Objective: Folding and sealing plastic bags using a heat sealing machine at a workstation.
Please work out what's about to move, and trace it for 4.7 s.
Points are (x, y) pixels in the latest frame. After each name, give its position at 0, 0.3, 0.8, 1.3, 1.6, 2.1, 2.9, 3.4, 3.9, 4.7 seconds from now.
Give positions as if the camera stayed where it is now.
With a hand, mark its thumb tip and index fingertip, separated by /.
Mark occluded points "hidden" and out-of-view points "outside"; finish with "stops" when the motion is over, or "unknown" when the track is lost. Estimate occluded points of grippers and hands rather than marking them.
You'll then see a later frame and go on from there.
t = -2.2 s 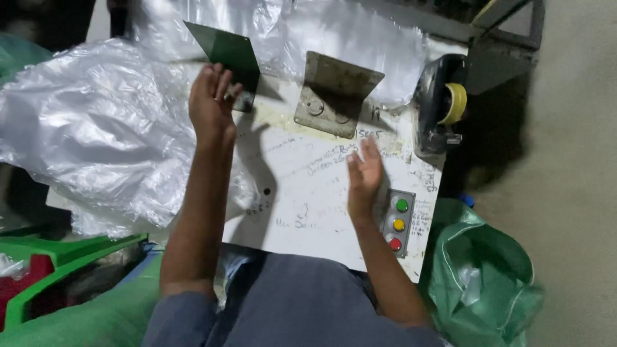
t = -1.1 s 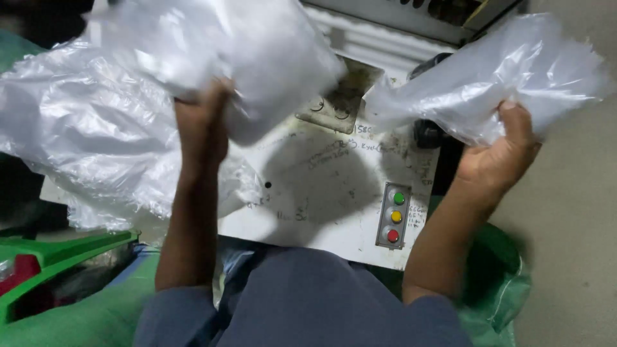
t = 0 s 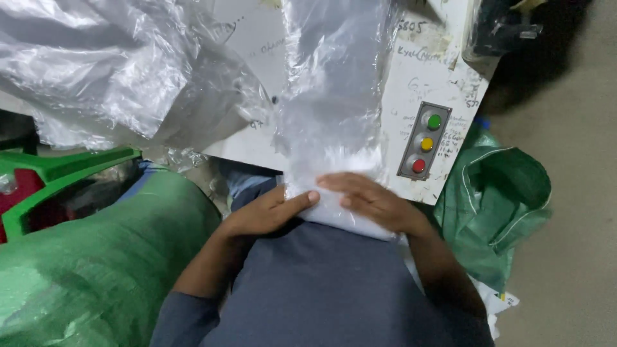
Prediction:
stack of clear plastic bags: (339, 191) (337, 185) (350, 119) (363, 123) (377, 116) (376, 115) (350, 122) (341, 177) (357, 142) hidden
stack of clear plastic bags: (337, 72) (337, 72) (337, 72) (337, 72) (337, 72) (337, 72) (337, 72) (337, 72) (337, 72) (355, 87)
single clear plastic bag: hidden hidden hidden hidden hidden hidden (264, 104) (298, 100) (346, 134) hidden
left hand: (312, 197)/(327, 202) (311, 183)/(305, 166) (326, 131)/(323, 108) (317, 246)/(359, 224) (192, 78)/(178, 94) (166, 70)/(140, 62) (286, 104)/(296, 112) (325, 138)/(326, 130) (396, 175)/(399, 170) (337, 148)/(320, 124)
right hand: (340, 200)/(322, 185) (384, 160)/(332, 160) (360, 142)/(348, 124) (361, 132)/(356, 118) (371, 134)/(378, 108) (368, 130)/(376, 118) (345, 136)/(358, 121) (331, 133)/(324, 131) (367, 157)/(368, 143) (402, 151)/(413, 131)

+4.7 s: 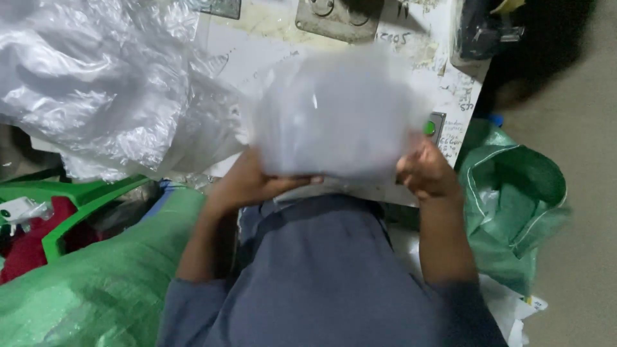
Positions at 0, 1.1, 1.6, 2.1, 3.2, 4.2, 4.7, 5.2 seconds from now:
stack of clear plastic bags: hidden (298, 191) (322, 181) (298, 144) (331, 148) (352, 137) (349, 138) (323, 156)
stack of clear plastic bags: (335, 118) (344, 133) (354, 126) (354, 118) (336, 130) (353, 131) (351, 132) (324, 150)
single clear plastic bag: hidden (298, 191) (322, 181) (298, 144) (331, 148) (347, 136) (343, 137) (323, 156)
single clear plastic bag: hidden hidden hidden hidden hidden hidden (131, 109) (277, 141)
left hand: (319, 177)/(303, 156) (295, 168)/(262, 137) (322, 191)/(289, 140) (319, 157)/(313, 155) (315, 154)/(251, 110) (124, 99)/(132, 109) (135, 104)/(107, 105) (286, 123)/(286, 127)
right hand: (391, 171)/(400, 152) (345, 180)/(333, 164) (359, 159)/(378, 133) (350, 142)/(369, 141) (352, 146)/(371, 118) (361, 151)/(370, 135) (367, 141)/(372, 142) (343, 158)/(351, 150)

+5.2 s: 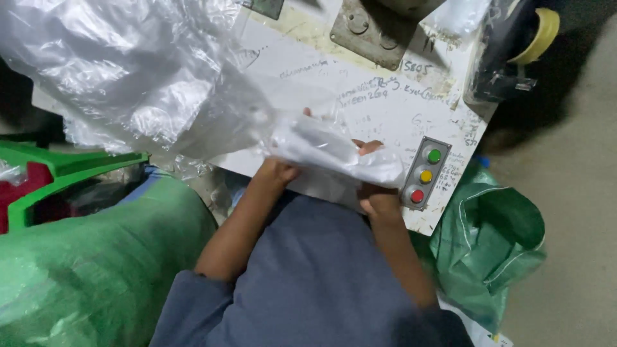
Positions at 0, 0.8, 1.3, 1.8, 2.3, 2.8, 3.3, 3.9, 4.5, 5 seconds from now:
stack of clear plastic bags: (337, 152) (363, 162) (356, 132) (356, 128) (349, 164) (339, 159) (336, 173) (333, 175) (341, 170) (339, 124)
stack of clear plastic bags: (337, 147) (363, 162) (356, 132) (356, 128) (349, 164) (339, 159) (336, 173) (333, 175) (341, 170) (339, 124)
single clear plastic bag: (294, 130) (328, 119) (356, 127) (356, 125) (353, 145) (344, 144) (336, 169) (333, 172) (341, 170) (339, 124)
left hand: (307, 113)/(305, 117) (391, 154)/(389, 148) (417, 205)/(417, 193) (360, 144)/(362, 112) (359, 142)/(355, 131) (337, 120)/(340, 108) (340, 136)/(335, 133) (335, 133)/(332, 130) (346, 144)/(332, 135) (341, 164)/(336, 169)
right hand: (356, 158)/(365, 151) (364, 176)/(361, 167) (396, 143)/(379, 132) (366, 132)/(371, 103) (357, 158)/(402, 104) (322, 169)/(330, 154) (347, 146)/(358, 135) (347, 141)/(354, 129) (382, 131)/(388, 110) (535, 85)/(531, 106)

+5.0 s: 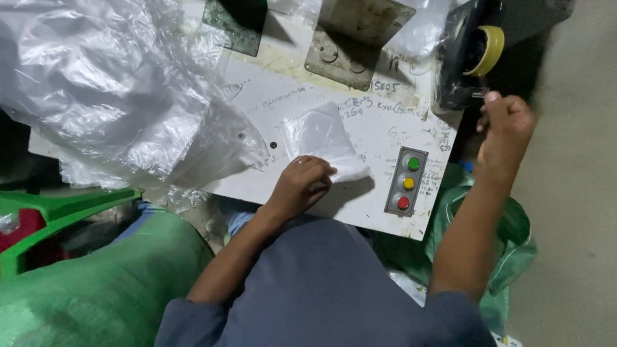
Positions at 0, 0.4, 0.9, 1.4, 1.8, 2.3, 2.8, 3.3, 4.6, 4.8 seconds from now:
stack of clear plastic bags: (323, 143) (328, 140) (356, 172) (342, 173) (558, 215) hidden hidden hidden hidden hidden
stack of clear plastic bags: (323, 143) (328, 140) (356, 172) (342, 173) (558, 215) hidden hidden hidden hidden hidden
single clear plastic bag: (323, 143) (328, 140) (356, 172) (342, 173) (558, 215) hidden hidden hidden hidden hidden
left hand: (329, 179)/(325, 183) (347, 174)/(340, 181) (348, 155)/(334, 151) (331, 153)/(329, 135) (336, 157)/(335, 146) unknown
right hand: (491, 95)/(490, 113) (402, 151)/(400, 163) (368, 160)/(374, 181) (348, 161)/(362, 154) (555, 237)/(565, 239) (460, 161)/(461, 152) (307, 149)/(304, 143) (325, 149)/(348, 151) (419, 0)/(414, 8) outside

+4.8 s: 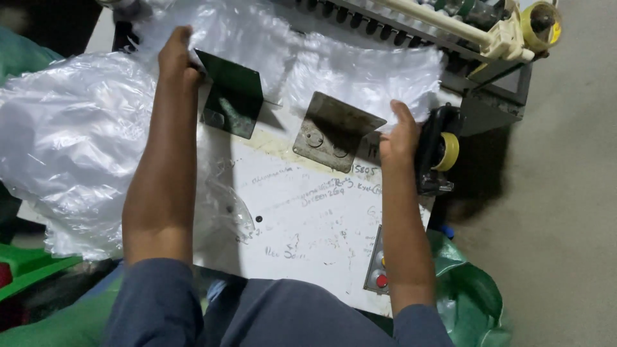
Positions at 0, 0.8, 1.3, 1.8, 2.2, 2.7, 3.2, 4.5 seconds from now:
stack of clear plastic bags: (366, 77) (458, 191) (301, 322) (295, 319) (320, 272) (305, 269) (355, 257) (282, 279)
stack of clear plastic bags: (222, 39) (309, 191) (309, 202) stops
left hand: (189, 27)/(193, 40) (306, 183)/(294, 164) (270, 343)/(279, 343) outside/(271, 298) (274, 279)/(266, 272) (287, 276)/(286, 278) (218, 341)/(230, 346) (263, 248)/(264, 252)
right hand: (395, 103)/(406, 100) (463, 252)/(494, 232) outside/(328, 336) (313, 312)/(291, 312) (341, 290)/(341, 271) (321, 317)/(329, 269) (334, 281)/(347, 256) (282, 291)/(280, 276)

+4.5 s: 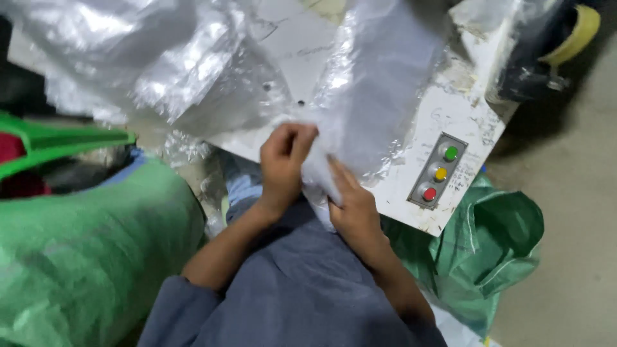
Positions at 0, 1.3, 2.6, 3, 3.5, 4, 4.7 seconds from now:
stack of clear plastic bags: (326, 178) (376, 164) (361, 137) stops
stack of clear plastic bags: (381, 87) (381, 87) (341, 198) (344, 236) (368, 166) (410, 136) (522, 122)
single clear plastic bag: (308, 135) (371, 163) (361, 134) stops
left hand: (315, 133)/(315, 139) (356, 162)/(374, 135) (316, 238)/(293, 229) (320, 224)/(303, 207) (327, 153)/(309, 119) (377, 150)/(366, 117) (388, 186)/(386, 183)
right hand: (328, 189)/(327, 173) (322, 182)/(324, 157) (376, 233)/(369, 224) (342, 220)/(323, 212) (389, 186)/(384, 161) (404, 172)/(417, 161) (482, 166)/(491, 154)

